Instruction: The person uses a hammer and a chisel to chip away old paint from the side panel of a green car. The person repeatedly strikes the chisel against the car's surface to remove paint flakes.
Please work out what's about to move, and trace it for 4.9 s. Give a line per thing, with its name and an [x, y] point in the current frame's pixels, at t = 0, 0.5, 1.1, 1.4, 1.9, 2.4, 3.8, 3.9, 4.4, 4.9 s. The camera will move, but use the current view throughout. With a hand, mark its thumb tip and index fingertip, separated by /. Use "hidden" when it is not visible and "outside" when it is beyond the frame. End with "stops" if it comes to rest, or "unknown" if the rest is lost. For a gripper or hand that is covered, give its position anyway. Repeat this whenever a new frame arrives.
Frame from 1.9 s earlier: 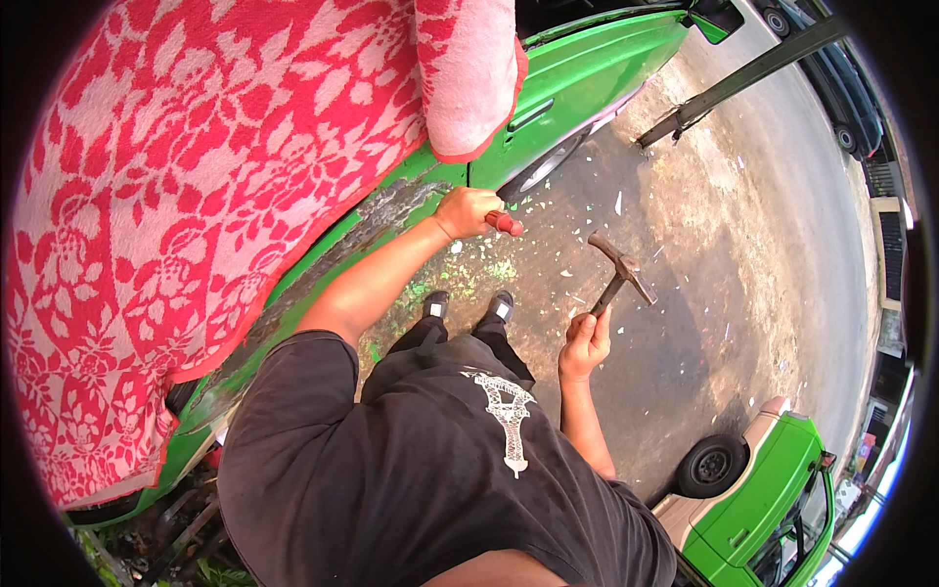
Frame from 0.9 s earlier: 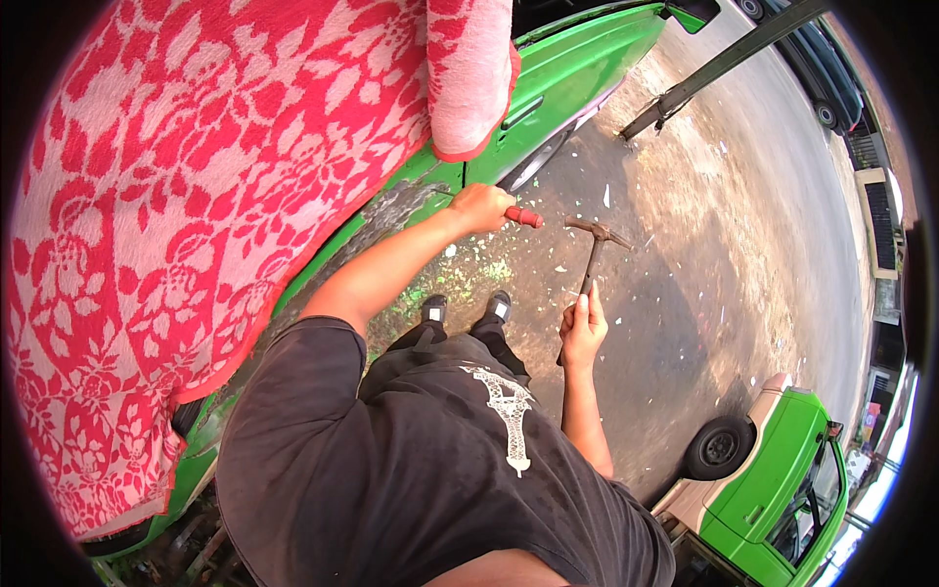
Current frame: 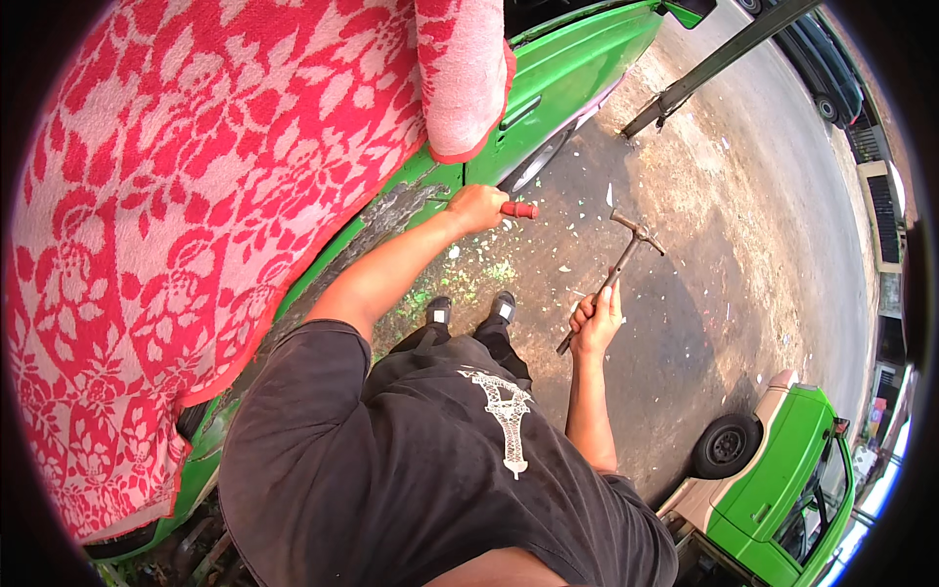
rusty metal hammer: [621, 263] [604, 256] [617, 264] [585, 245] [597, 241] [592, 226] [539, 248] [542, 244] [563, 264] [519, 246]
red-handled chisel: [508, 208] [495, 232] [497, 220] [490, 211] [462, 249] [443, 243] [465, 234] [465, 234] [459, 223] [460, 213]
left hand: [500, 213]/[500, 209] [503, 224]/[492, 224] [504, 218]/[495, 213] [503, 210]/[486, 209] [474, 233]/[460, 233] [451, 228]/[451, 220] [462, 228]/[464, 211] [460, 230]/[464, 213] [455, 228]/[462, 208] [454, 218]/[460, 204]
right hand: [603, 287]/[607, 270] [595, 288]/[599, 269] [593, 298]/[604, 271] [577, 283]/[585, 259] [598, 280]/[602, 256] [600, 263]/[600, 237] [570, 277]/[565, 258] [570, 276]/[566, 257] [570, 280]/[566, 261] [562, 277]/[554, 257]

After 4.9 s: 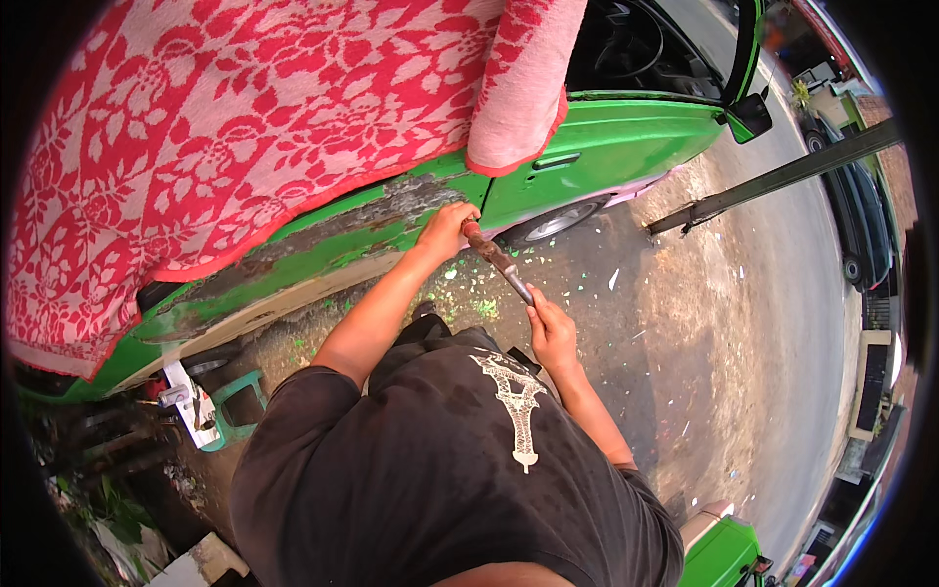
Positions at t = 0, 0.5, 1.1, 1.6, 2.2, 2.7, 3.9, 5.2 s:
rusty metal hammer: [506, 269] [550, 278] [542, 272] [536, 282] [545, 272] [507, 261] [531, 284] [532, 283]
red-handled chisel: [468, 226] [452, 257] [465, 232] [445, 255] [452, 243] [460, 221] [457, 237] [453, 245]
left hand: [461, 228]/[471, 218] [451, 254]/[464, 238] [461, 236]/[470, 220] [444, 250]/[456, 238] [449, 243]/[462, 229] [455, 223]/[465, 214] [456, 234]/[466, 221] [453, 238]/[464, 225]
right hand: [535, 311]/[534, 290] [555, 320]/[562, 299] [552, 316]/[557, 295] [544, 320]/[548, 301] [552, 316]/[558, 295] [529, 300]/[530, 282] [542, 318]/[547, 307] [544, 319]/[549, 308]

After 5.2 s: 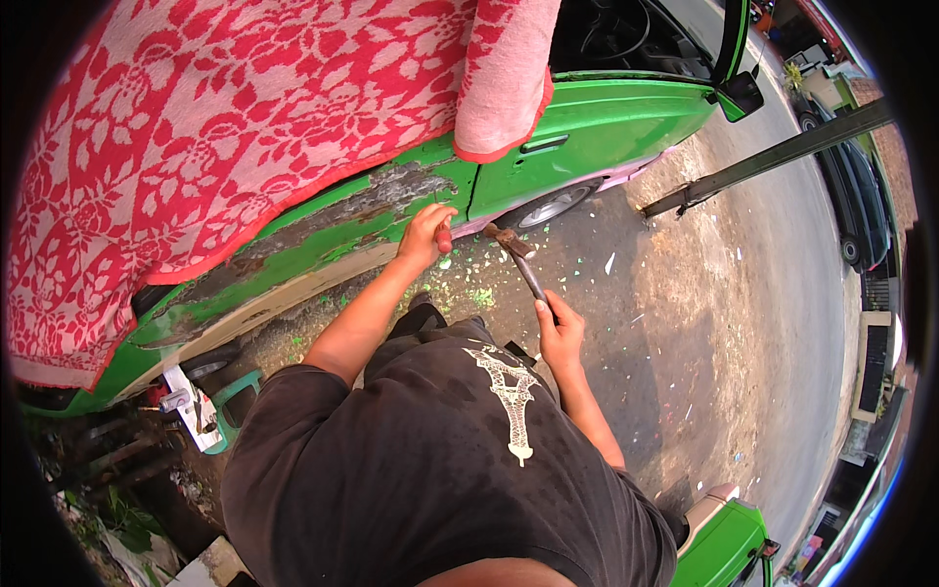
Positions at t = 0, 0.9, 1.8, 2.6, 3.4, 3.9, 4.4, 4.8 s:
rusty metal hammer: [524, 267] [525, 270] [485, 270] [524, 266] [522, 248] [523, 227] [539, 235] [524, 230]
left hand: [443, 226]/[453, 212] [437, 236]/[449, 221] [443, 227]/[454, 209] [440, 234]/[451, 217] [446, 249]/[457, 227] [444, 243]/[452, 223] [449, 227]/[454, 215] [445, 223]/[449, 213]
right hand: [538, 304]/[542, 293] [538, 302]/[543, 292] [513, 295]/[515, 284] [538, 300]/[544, 291] [533, 278]/[539, 269] [545, 249]/[547, 237] [566, 253]/[564, 244] [558, 250]/[554, 241]

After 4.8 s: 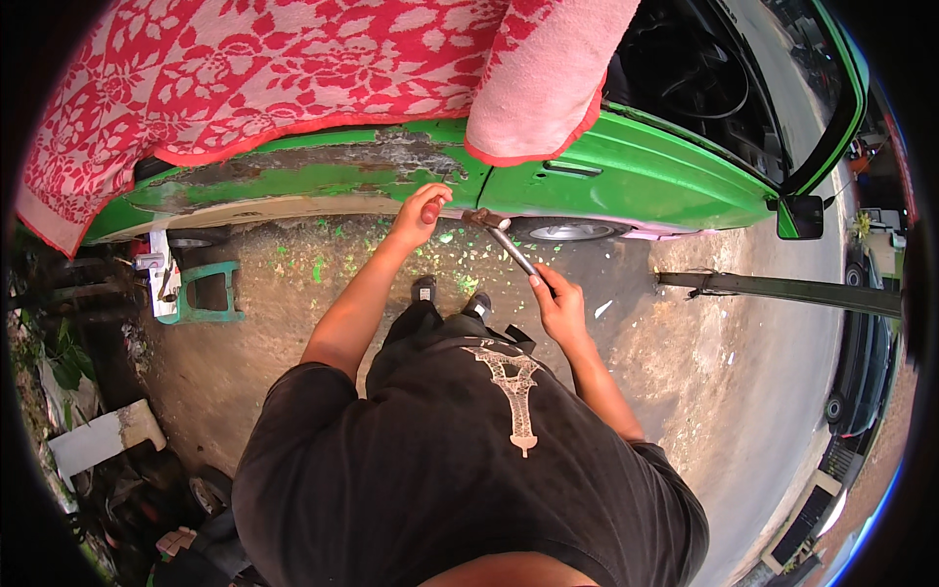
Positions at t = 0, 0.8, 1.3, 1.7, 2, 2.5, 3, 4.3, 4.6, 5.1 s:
rusty metal hammer: [508, 245] [475, 226] [528, 252] [511, 253] [507, 251] [490, 253] [526, 250] [551, 260] stops
red-handled chisel: [431, 208] [450, 185] [436, 223] [437, 227] [442, 229] [459, 206] [461, 211] [450, 231] [459, 228] [464, 223]
left hand: [440, 205]/[447, 197] [443, 198]/[452, 187] [436, 231]/[442, 215] [435, 229]/[442, 217] [438, 230]/[445, 220] [454, 210]/[459, 203] [453, 211]/[457, 212] [444, 230]/[452, 222] [453, 228]/[459, 220] [457, 222]/[462, 214]
right hand: [532, 281]/[534, 270] [502, 272]/[510, 259] [525, 295]/[535, 285] [515, 297]/[526, 287] [514, 295]/[524, 285] [510, 289]/[515, 277] [534, 289]/[540, 279] [546, 297]/[548, 289] stops

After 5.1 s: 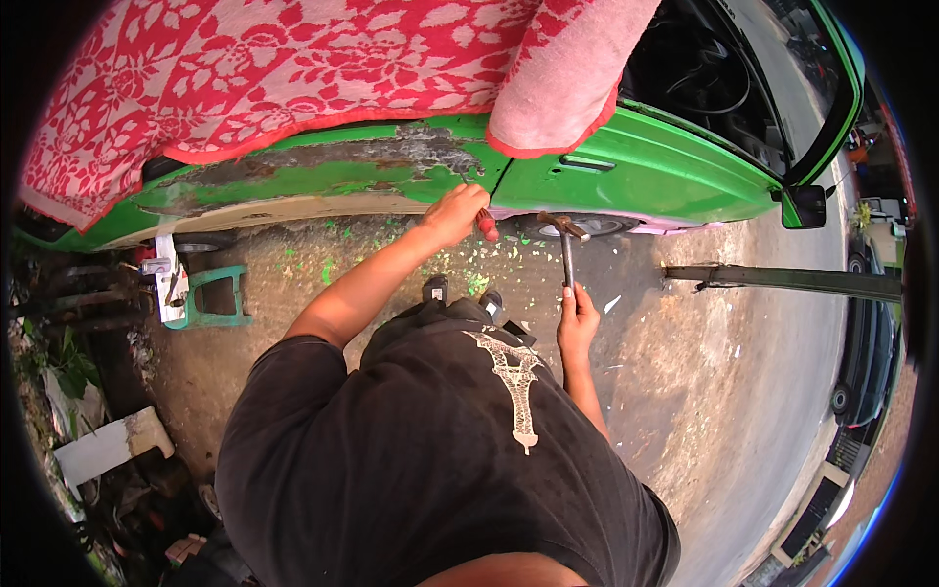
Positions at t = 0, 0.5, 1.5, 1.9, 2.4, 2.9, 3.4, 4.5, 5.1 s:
rusty metal hammer: [568, 254] [558, 249] [569, 244] [566, 242] [553, 236] [551, 238] [556, 232] [527, 229] [465, 294]
red-handled chisel: [483, 219] [473, 219] [489, 208] [473, 213] [443, 228] [434, 227] [431, 222] [433, 219] [439, 223]
left hand: [475, 217]/[480, 209] [466, 219]/[470, 210] [469, 203]/[480, 201] [461, 210]/[468, 203] [443, 231]/[448, 220] [434, 229]/[437, 218] [432, 226]/[438, 215] [431, 222]/[438, 212] [438, 221]/[441, 214]
right hand: [565, 290]/[569, 282] [561, 289]/[562, 281] [563, 285]/[559, 277] [562, 280]/[558, 272] [554, 274]/[553, 265] [557, 276]/[557, 267] [554, 278]/[552, 270] [532, 277]/[532, 269] [489, 308]/[493, 297]

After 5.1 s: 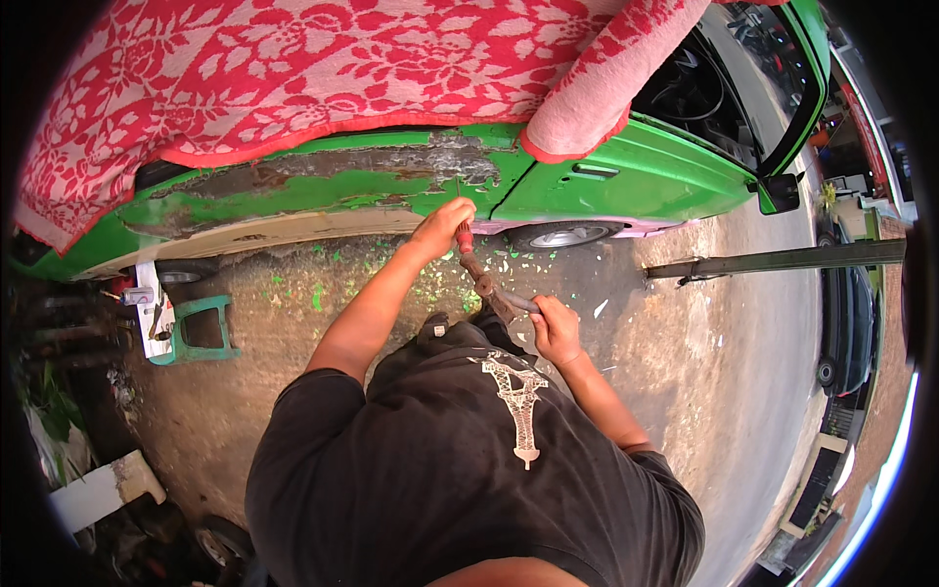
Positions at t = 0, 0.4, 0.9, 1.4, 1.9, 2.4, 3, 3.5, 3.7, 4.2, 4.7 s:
rusty metal hammer: [502, 295] [492, 267] [496, 265] [509, 269] [535, 251] [530, 255] [520, 259] [483, 278] [478, 276] [506, 274] [497, 260]
red-handled chisel: [462, 230] [462, 225] [462, 217] [461, 212] [445, 232] [448, 225] [454, 219] [452, 216] [448, 218] [448, 222] [446, 210]
left hand: [461, 229]/[465, 221] [463, 225]/[462, 220] [469, 214]/[465, 214] [458, 215]/[460, 207] [451, 236]/[449, 227] [454, 223]/[454, 218] [463, 218]/[455, 214] [471, 208]/[455, 210] [468, 210]/[453, 214] [469, 213]/[454, 212] [467, 199]/[452, 202]
right hand: [527, 306]/[530, 295] [522, 306]/[527, 295] [519, 299]/[524, 289] [525, 292]/[530, 281] [548, 291]/[553, 281] [545, 294]/[550, 285] [537, 297]/[544, 287] [515, 294]/[519, 280] [512, 303]/[516, 291] [530, 306]/[536, 295] [525, 292]/[530, 280]

